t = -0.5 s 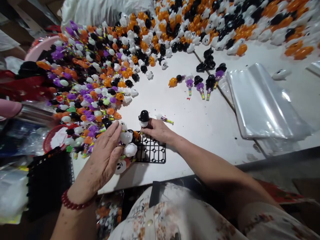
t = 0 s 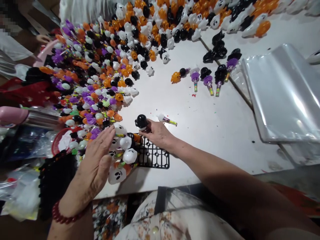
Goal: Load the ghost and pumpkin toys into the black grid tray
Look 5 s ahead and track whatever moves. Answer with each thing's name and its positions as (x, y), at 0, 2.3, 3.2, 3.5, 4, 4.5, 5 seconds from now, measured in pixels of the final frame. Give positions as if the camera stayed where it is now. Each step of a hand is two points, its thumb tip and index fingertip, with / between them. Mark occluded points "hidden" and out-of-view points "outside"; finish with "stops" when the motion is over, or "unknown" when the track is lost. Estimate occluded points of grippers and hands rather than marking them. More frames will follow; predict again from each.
black grid tray: (149, 153) (149, 153) (133, 143) (131, 144) (129, 139) (130, 143) (131, 143)
white toy with black hat: (142, 123) (108, 128) stops
purple toy with black hat: (220, 76) (207, 87) (130, 153) (124, 157) (126, 153) (131, 154) (129, 151)
left hand: (109, 154)/(118, 131) (156, 174)/(154, 164) (138, 166)/(139, 158) (136, 167)/(138, 159) (138, 166)/(137, 158) (137, 169)/(137, 160) (140, 169)/(140, 159)
right hand: (139, 133)/(140, 128) (207, 94)/(206, 99) (135, 154)/(138, 153) (134, 154)/(135, 150) (136, 152)/(136, 148) (138, 152)/(137, 151) (137, 152)/(137, 152)

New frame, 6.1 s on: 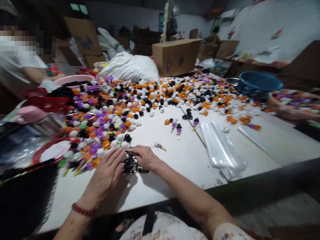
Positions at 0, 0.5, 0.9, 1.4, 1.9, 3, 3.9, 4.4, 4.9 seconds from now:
purple toy with black hat: (178, 129) (181, 130) (179, 130) (138, 154) hidden (140, 158) (133, 157) hidden hidden
left hand: (124, 164)/(128, 151) (128, 160)/(131, 146) (134, 163)/(137, 150) (133, 162)/(137, 150) (133, 162)/(136, 146) (135, 161)/(138, 153) (135, 162)/(139, 145) (132, 160)/(137, 151) (132, 159)/(134, 156)
right hand: (136, 153)/(129, 152) (181, 134)/(182, 136) (183, 137)/(185, 136) (143, 148)/(142, 149) (134, 156)/(131, 156) (149, 154)/(144, 150) (136, 151)/(134, 151) (145, 140)/(143, 138) (167, 133)/(169, 129)

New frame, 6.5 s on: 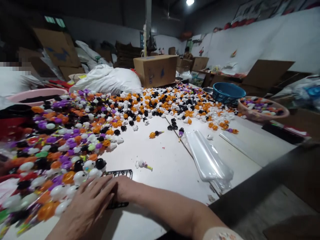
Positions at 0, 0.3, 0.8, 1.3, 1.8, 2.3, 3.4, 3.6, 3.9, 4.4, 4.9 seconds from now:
orange pumpkin toy with black body: (154, 135) (154, 135) (154, 135) (135, 153) hidden hidden hidden hidden hidden hidden hidden
purple toy with black hat: (181, 133) (181, 133) (181, 133) (181, 133) (181, 133) (181, 133) (140, 151) (126, 161) (120, 169) (118, 174) (113, 175)
left hand: (108, 195)/(117, 182) (112, 197)/(114, 192) (112, 198)/(115, 186) (110, 198)/(114, 188) (108, 197)/(113, 186) (107, 196)/(113, 180) (108, 194)/(111, 181) (108, 194)/(111, 182) (107, 195)/(110, 182) (107, 194)/(111, 180) (106, 193)/(109, 179)
right hand: (107, 196)/(109, 194) (106, 201)/(108, 200) (162, 135)/(159, 130) (141, 151)/(140, 150) (113, 177)/(112, 176) (111, 181)/(110, 182) (139, 163)/(140, 163) (131, 171)/(133, 171) (127, 178)/(129, 176) (112, 185)/(114, 182) (114, 184)/(110, 181)

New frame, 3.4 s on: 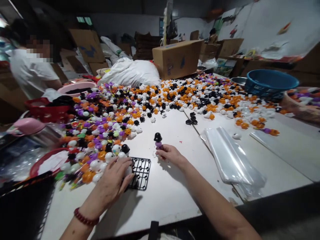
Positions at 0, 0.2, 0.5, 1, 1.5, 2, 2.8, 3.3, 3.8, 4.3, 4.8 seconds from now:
black grid tray: (136, 173) (136, 173) (136, 173) (136, 173) (136, 173) (136, 173) (136, 173) (128, 175) (133, 176) stops
purple toy with black hat: hidden hidden hidden hidden hidden hidden hidden hidden (113, 222) (127, 204) (138, 189)
purple toy with black hat: (158, 141) (145, 149) (140, 155) (138, 159) (134, 160) (137, 164) (134, 162) stops
left hand: (131, 174)/(133, 164) (130, 175)/(133, 165) (130, 175)/(132, 165) (130, 175)/(133, 164) (129, 174)/(132, 162) (135, 173)/(137, 156) (134, 172)/(135, 160) (123, 183)/(123, 161) (114, 230)/(113, 216) (126, 213)/(127, 220) (126, 206)/(128, 191)
right hand: (157, 152)/(157, 153) (150, 158)/(151, 159) (145, 164)/(148, 163) (133, 168)/(134, 165) (134, 167)/(131, 164) (134, 169)/(134, 169) (144, 159)/(141, 156) (146, 158)/(143, 156) (141, 191)/(138, 191) (130, 214)/(123, 207) (134, 204)/(136, 201)

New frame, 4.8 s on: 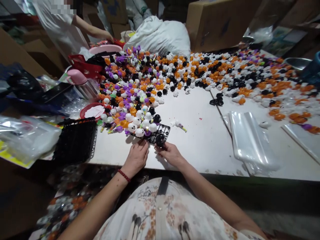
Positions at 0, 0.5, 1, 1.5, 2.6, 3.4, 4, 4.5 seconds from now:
black grid tray: (157, 133) (156, 132) (154, 133) (155, 131) (155, 134) (143, 146) (136, 144) (135, 144)
purple toy with black hat: (161, 141) (159, 138) (154, 137) (155, 135) (123, 150) stops
orange pumpkin toy with black body: hidden hidden hidden hidden hidden hidden (150, 100) (157, 114)
left hand: (148, 151)/(150, 142) (150, 151)/(153, 144) (151, 151)/(154, 146) (150, 151)/(154, 144) (159, 155)/(163, 147) (148, 163)/(150, 157) (140, 159)/(141, 157) (139, 159)/(137, 159)
right hand: (156, 149)/(156, 149) (153, 142)/(155, 139) (152, 140)/(151, 137) (151, 140)/(152, 137) (165, 130)/(163, 128) (150, 140)/(149, 138) (152, 104)/(151, 98) (156, 115)/(155, 112)

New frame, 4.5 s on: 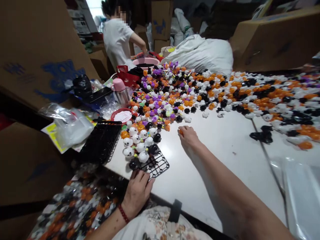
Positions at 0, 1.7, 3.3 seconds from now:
orange pumpkin toy with black body: (181, 132) (181, 139) (194, 146)
left hand: (152, 180)/(150, 179) (184, 135)/(185, 139) (189, 136)/(189, 143)
right hand: (179, 134)/(178, 129) (186, 121)/(185, 114) (197, 151)/(194, 151)

